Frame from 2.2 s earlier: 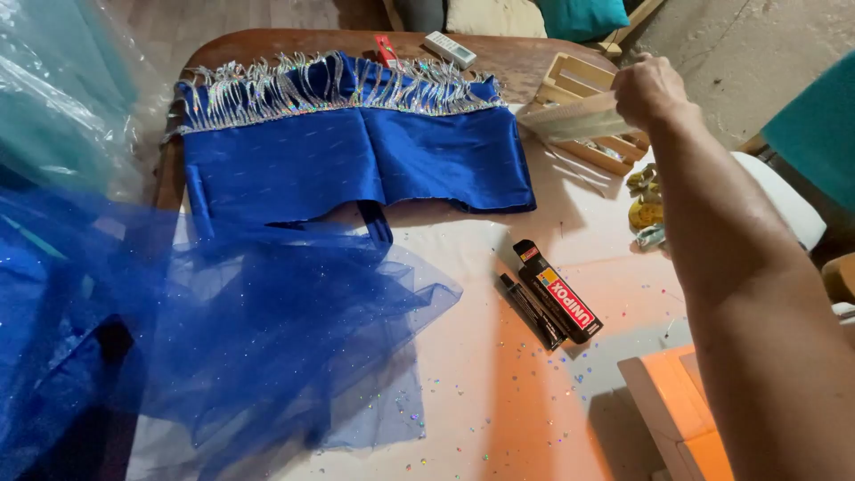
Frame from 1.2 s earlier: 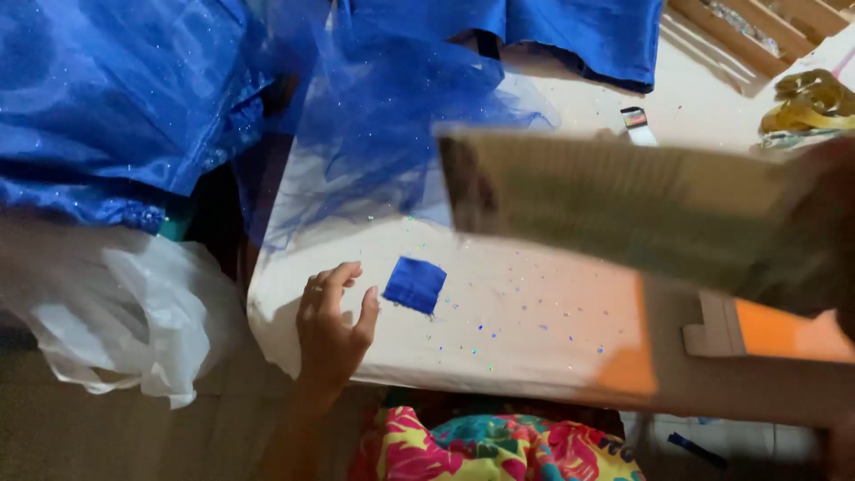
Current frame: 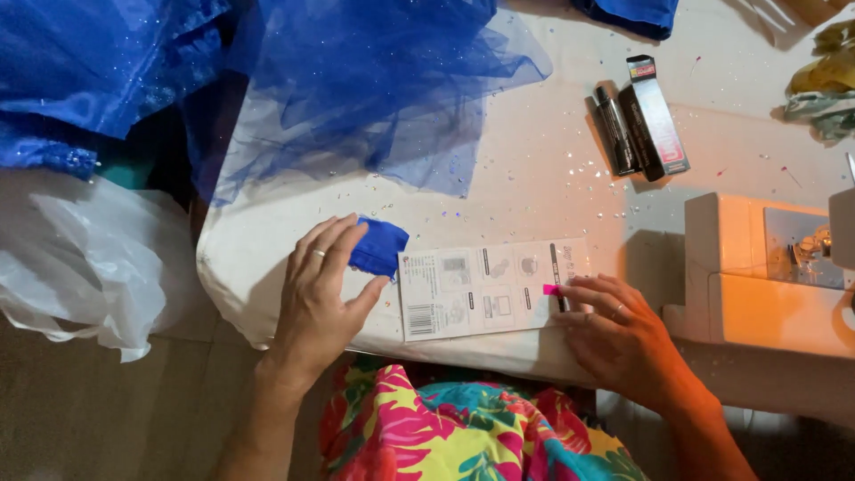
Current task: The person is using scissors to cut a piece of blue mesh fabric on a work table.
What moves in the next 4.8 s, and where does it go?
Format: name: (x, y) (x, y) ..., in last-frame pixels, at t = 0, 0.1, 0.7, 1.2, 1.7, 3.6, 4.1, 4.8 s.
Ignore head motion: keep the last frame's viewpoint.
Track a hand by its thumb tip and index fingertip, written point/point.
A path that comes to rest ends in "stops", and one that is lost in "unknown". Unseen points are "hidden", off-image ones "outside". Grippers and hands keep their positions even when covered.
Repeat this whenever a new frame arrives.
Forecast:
rhinestone sticker packet: (494, 289) (493, 287) (500, 292) (509, 279) (514, 268) stops
blue mesh fabric: (374, 94) (374, 94) (374, 94) (374, 94) (374, 94) (371, 90) (376, 40) (434, 113)
left hand: (386, 280)/(369, 224) (417, 306)/(417, 261) (495, 294)/(483, 231) (477, 289)/(476, 257) (489, 271)/(486, 250) (347, 171)/(362, 121) (388, 59)/(385, 60) (585, 284)/(623, 241)
right hand: (570, 332)/(557, 320) (567, 328)/(566, 321) (559, 321)/(561, 305) (549, 257)/(549, 235) (528, 234)/(526, 210) unknown

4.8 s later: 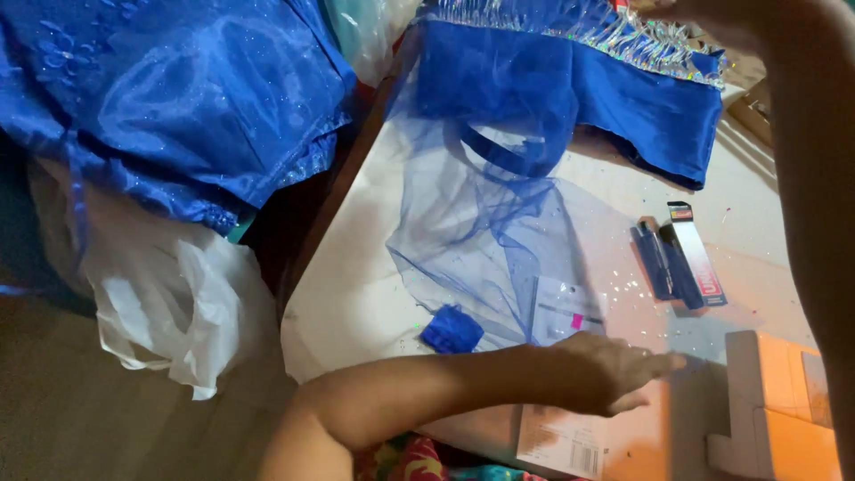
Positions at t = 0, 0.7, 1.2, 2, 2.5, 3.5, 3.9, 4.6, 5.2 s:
blue mesh fabric: (501, 220) (512, 208) (513, 222) (545, 235) (561, 239) (544, 251) (532, 247) (528, 258) (532, 269)
black-handled scissors: outside outside outside outside outside (742, 418) (658, 396) (600, 411) (581, 463)
left hand: (640, 395)/(675, 361) (424, 90)/(456, 57) (387, 102)/(382, 32) (537, 198)/(535, 216) (551, 276)/(549, 275) (580, 340)/(566, 314) (569, 352)/(561, 327) (560, 329)/(560, 337) (543, 341)/(542, 335)
right hand: (622, 91)/(623, 58) (651, 162)/(646, 171) (672, 199)/(709, 170) (590, 345)/(592, 338) (601, 408)/(604, 396) unknown

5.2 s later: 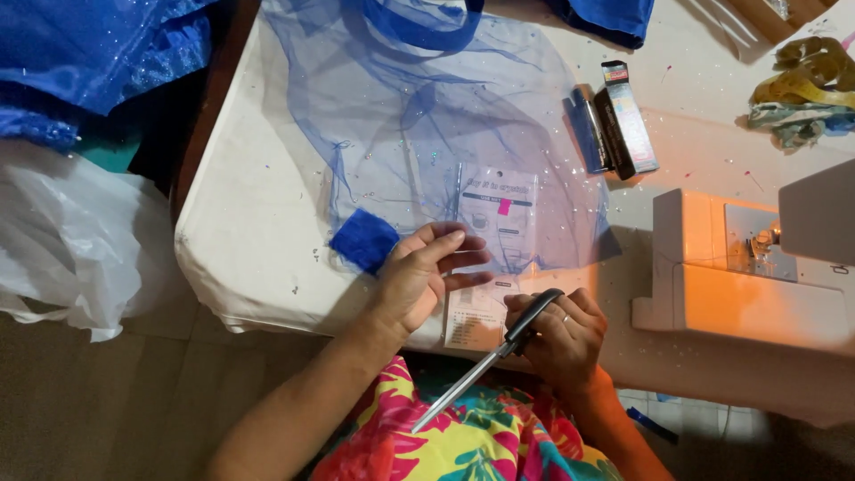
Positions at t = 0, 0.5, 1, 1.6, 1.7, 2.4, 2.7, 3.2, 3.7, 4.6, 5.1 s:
black-handled scissors: (501, 350) (492, 367) (554, 341) (541, 364) (537, 361) (532, 358) (532, 358) (529, 348) (526, 346) (517, 340) (516, 336)
left hand: (463, 235)/(464, 229) (485, 299)/(482, 271) (480, 304)/(457, 292) (485, 304)/(491, 265) (482, 306)/(490, 266) (482, 308)/(488, 265) (483, 308)/(488, 265) (483, 311)/(486, 257) (483, 312)/(480, 253) (488, 323)/(477, 240) (489, 327)/(468, 233)
right hand: (510, 311)/(510, 315) (498, 331)/(505, 331) (529, 384)/(550, 376) (557, 420)/(528, 397) (548, 415)/(519, 376) (534, 407)/(512, 380) (534, 406)/(514, 383) (531, 405)/(513, 383) (524, 396)/(508, 382) (518, 392)/(517, 392) (518, 387)/(514, 390)

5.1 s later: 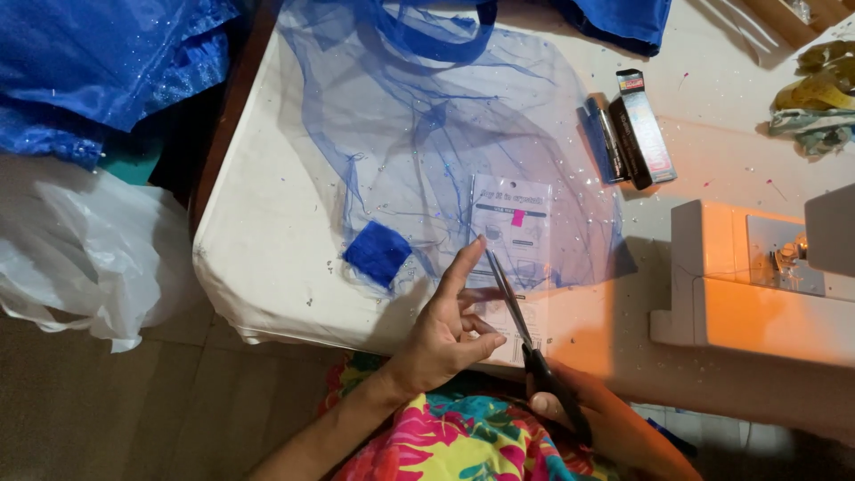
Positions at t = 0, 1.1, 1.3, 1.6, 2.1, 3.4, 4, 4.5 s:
black-handled scissors: (528, 345) (517, 339) (513, 336) (513, 335) (514, 333) (513, 345) (497, 317) (500, 316)
left hand: (501, 337)/(479, 242) (498, 340)/(470, 238) (498, 340)/(465, 237) (497, 341)/(467, 241) (498, 341)/(473, 245) (463, 272)/(446, 213) stops
right hand: (530, 396)/(526, 400) (520, 392)/(516, 397) (514, 391)/(513, 395) (511, 385)/(479, 353) (512, 384)/(496, 381) (521, 397)/(512, 401) (504, 367)/(503, 382) (504, 365)/(499, 372)

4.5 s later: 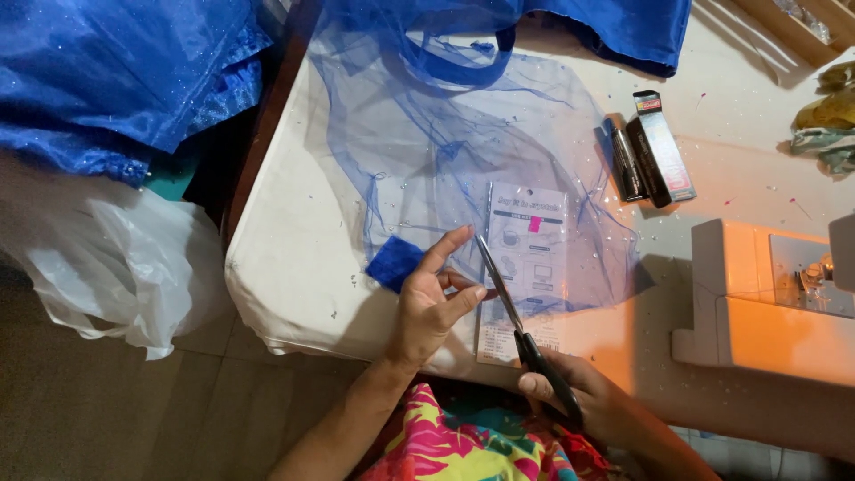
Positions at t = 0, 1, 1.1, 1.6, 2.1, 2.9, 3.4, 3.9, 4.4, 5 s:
black-handled scissors: (520, 330) (517, 318) (516, 318) (519, 323) (536, 345) (511, 320) (504, 314) (503, 314) (502, 313) (499, 322)
left hand: (483, 291)/(466, 231) (487, 297)/(469, 232) (486, 297)/(469, 232) (483, 293)/(471, 237) (477, 257)/(470, 212) (464, 277)/(452, 218) (465, 276)/(450, 219) (467, 276)/(450, 220) (468, 276)/(449, 220) (444, 250)/(435, 202)
right hand: (523, 379)/(518, 386) (520, 365)/(516, 372) (519, 364)/(519, 374) (522, 371)/(522, 382) (535, 395)/(536, 409) (518, 371)/(517, 376) (508, 362)/(516, 373) (506, 363)/(513, 371) (502, 361)/(513, 369) (503, 370)/(504, 376)

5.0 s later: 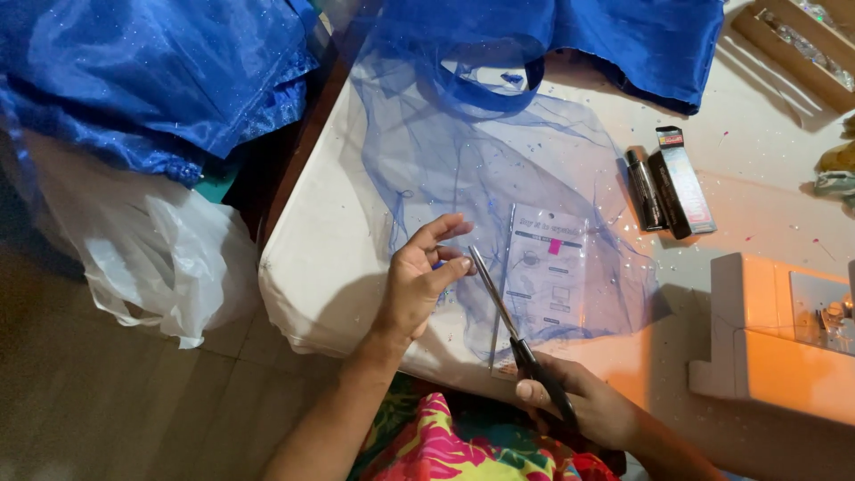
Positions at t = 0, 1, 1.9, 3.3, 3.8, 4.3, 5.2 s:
black-handled scissors: (516, 338) (501, 317) (494, 311) (489, 305) (490, 313) (488, 306) (486, 301)
left hand: (467, 264)/(462, 219) (468, 273)/(454, 223) (453, 262)/(444, 217) (454, 260)/(441, 217) (443, 237)/(435, 210) (446, 252)/(436, 201) (449, 248)/(441, 211)
right hand: (518, 384)/(518, 392) (495, 361)/(515, 383) (491, 353)/(506, 370) (486, 347)/(500, 366) (485, 358)/(507, 375) (483, 351)/(500, 370) (481, 344)/(499, 366)

